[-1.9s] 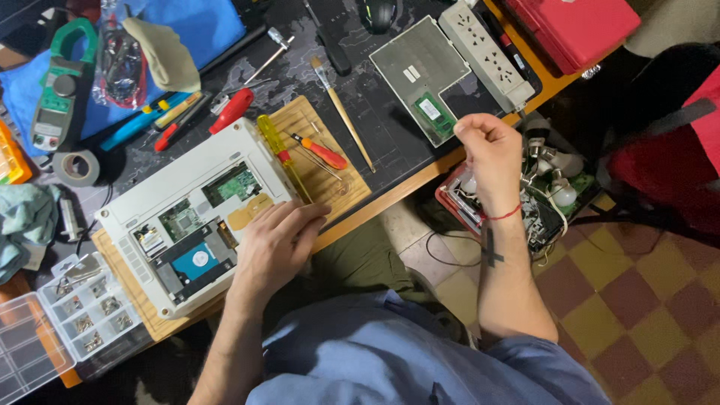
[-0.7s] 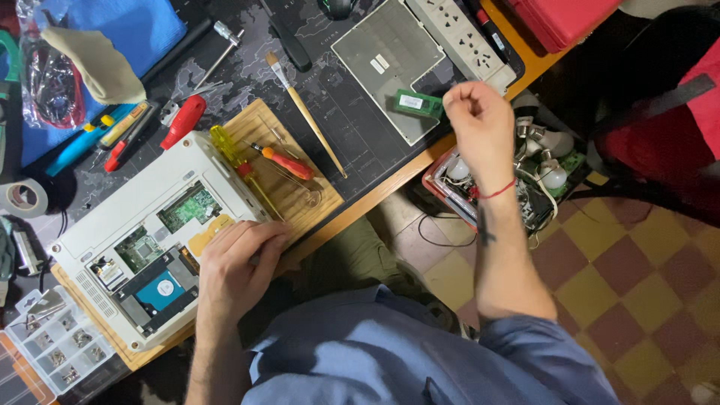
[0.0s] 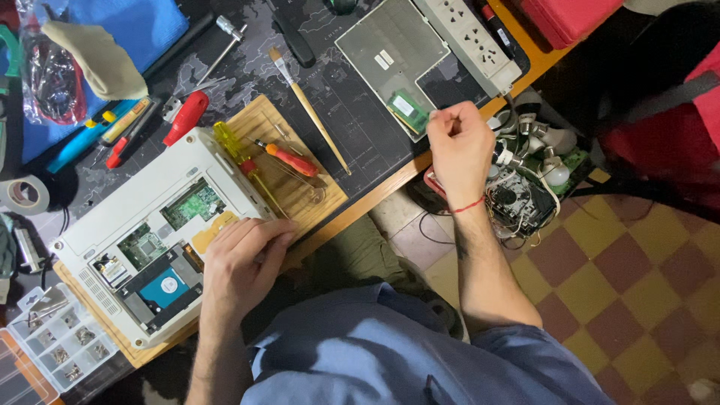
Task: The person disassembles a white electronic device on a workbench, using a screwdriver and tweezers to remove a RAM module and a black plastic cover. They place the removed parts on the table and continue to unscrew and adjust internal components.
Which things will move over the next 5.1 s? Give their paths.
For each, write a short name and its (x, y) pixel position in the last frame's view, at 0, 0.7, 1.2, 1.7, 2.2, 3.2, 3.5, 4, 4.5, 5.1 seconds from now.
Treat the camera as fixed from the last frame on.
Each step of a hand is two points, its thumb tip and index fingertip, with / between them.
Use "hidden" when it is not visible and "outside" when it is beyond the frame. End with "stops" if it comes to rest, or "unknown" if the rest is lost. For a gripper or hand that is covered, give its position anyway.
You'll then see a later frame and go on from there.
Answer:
left hand: (291, 235)/(291, 231) (291, 233)/(293, 230) (291, 234)/(293, 231) (291, 234)/(293, 231) (286, 234)/(289, 233) (165, 288)/(164, 284) (93, 300)/(91, 290) (96, 294)/(97, 285) (101, 289)/(104, 281) (103, 290)/(107, 283)
right hand: (439, 118)/(439, 123) (431, 125)/(433, 133) (425, 129)/(429, 137) (436, 135)/(430, 124) (437, 134)/(433, 121) (176, 258)/(160, 250) (169, 290)/(159, 277) (182, 273)/(180, 260) (178, 279)/(181, 269) (178, 275)/(183, 268)

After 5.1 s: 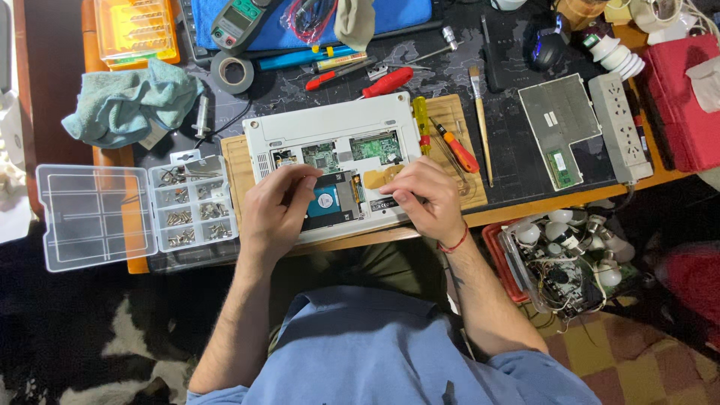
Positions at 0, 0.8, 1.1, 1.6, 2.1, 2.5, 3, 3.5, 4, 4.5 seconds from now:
left hand: (312, 178)/(321, 174) (271, 177)/(284, 168) (255, 188)/(268, 172) (251, 198)/(271, 181) (258, 193)/(269, 181) (260, 193)/(271, 183) stops
right hand: (392, 194)/(379, 192) (388, 190)/(376, 190) (388, 187)/(376, 189) (361, 175)/(359, 180) (326, 193)/(336, 195) (320, 202)/(335, 197) (312, 223)/(333, 200) (313, 228)/(331, 201) (315, 230)/(335, 203) (346, 244)/(335, 186)

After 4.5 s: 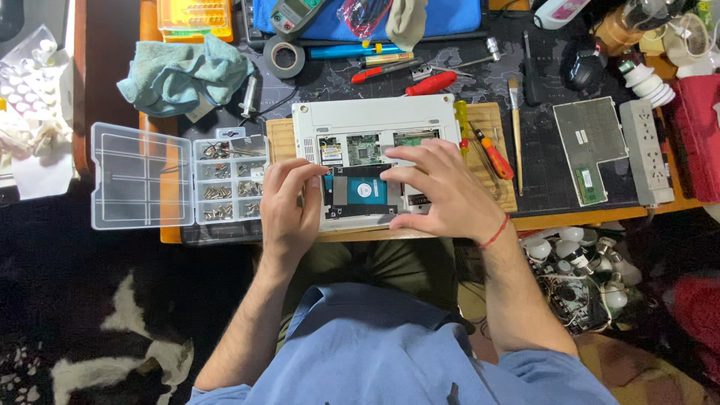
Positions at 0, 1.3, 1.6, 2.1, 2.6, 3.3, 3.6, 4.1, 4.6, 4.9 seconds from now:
black plastic hard drive cover frame: (363, 191) (373, 189) (381, 183) (396, 179) (432, 184) (491, 191) (533, 189) (609, 174) (611, 140) (606, 132)
left hand: (310, 176)/(326, 170) (313, 176)/(326, 170) (344, 186)/(349, 173) (365, 182)/(372, 180) (406, 187)/(415, 185) (475, 178)/(489, 171) (511, 201)/(520, 188) (513, 201)/(516, 190) (509, 197)/(519, 194) (502, 195)/(509, 195)
right hand: (387, 234)/(383, 177) (410, 189)/(405, 185) (417, 178)/(416, 170) (432, 193)/(434, 191) (467, 197)/(469, 202) (519, 218)/(519, 222) (561, 223)/(559, 226) (628, 203)/(621, 210) (635, 167)/(656, 153) (634, 153)/(627, 143)

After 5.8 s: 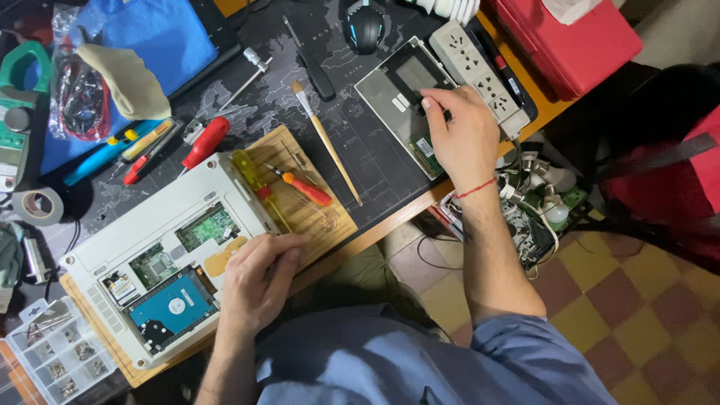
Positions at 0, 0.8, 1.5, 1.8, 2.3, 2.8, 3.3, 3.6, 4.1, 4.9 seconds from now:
left hand: (294, 249)/(306, 244) (261, 285)/(267, 279) (53, 348)/(61, 338) (68, 344)/(68, 334) (69, 346)/(74, 335) (68, 346)/(77, 335) (72, 345)/(81, 336) stops
right hand: (430, 99)/(422, 92) (241, 249)/(230, 246) (133, 305)/(125, 308) (132, 302)/(126, 303) (148, 278)/(141, 278) stops

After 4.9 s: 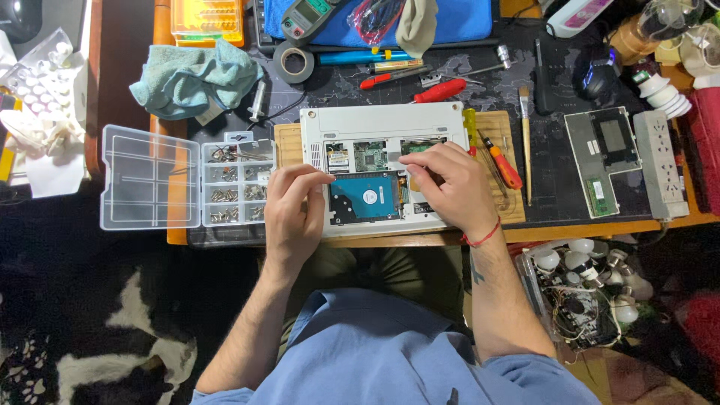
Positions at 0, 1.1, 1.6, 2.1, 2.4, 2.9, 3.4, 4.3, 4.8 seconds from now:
left hand: (311, 181)/(332, 179) (303, 181)/(324, 175) (300, 182)/(322, 177) (301, 179)/(318, 176) (301, 180)/(316, 174) (303, 180)/(320, 174) (304, 182)/(320, 173) (311, 184)/(329, 181) (321, 198)/(331, 196)
right hand: (407, 163)/(402, 163) (360, 206)/(357, 194) (340, 192)/(335, 194) (329, 186)/(331, 193) (328, 185)/(328, 192) (331, 187)/(328, 194) (348, 178)/(337, 188) (412, 171)/(402, 166) (408, 175)/(403, 167)

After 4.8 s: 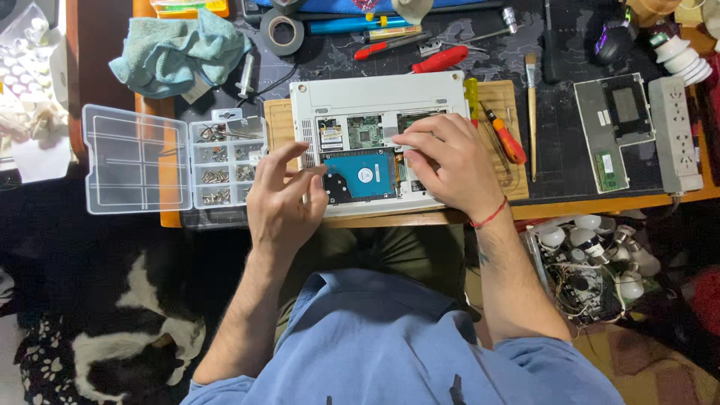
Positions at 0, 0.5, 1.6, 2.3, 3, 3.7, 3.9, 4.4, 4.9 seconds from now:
left hand: (313, 177)/(323, 175) (321, 177)/(331, 171) (377, 163)/(396, 169) (379, 158)/(400, 173) (363, 142)/(391, 161) (382, 153)/(404, 173) (384, 158)/(394, 168) (394, 166)/(416, 171) (391, 164)/(416, 173)
right hand: (403, 152)/(397, 143) (403, 152)/(398, 144) (414, 145)/(406, 137) (417, 142)/(410, 140) (421, 142)/(410, 135) (432, 136)/(419, 131) (467, 131)/(450, 125) (529, 151)/(528, 141) (516, 139)/(518, 134)

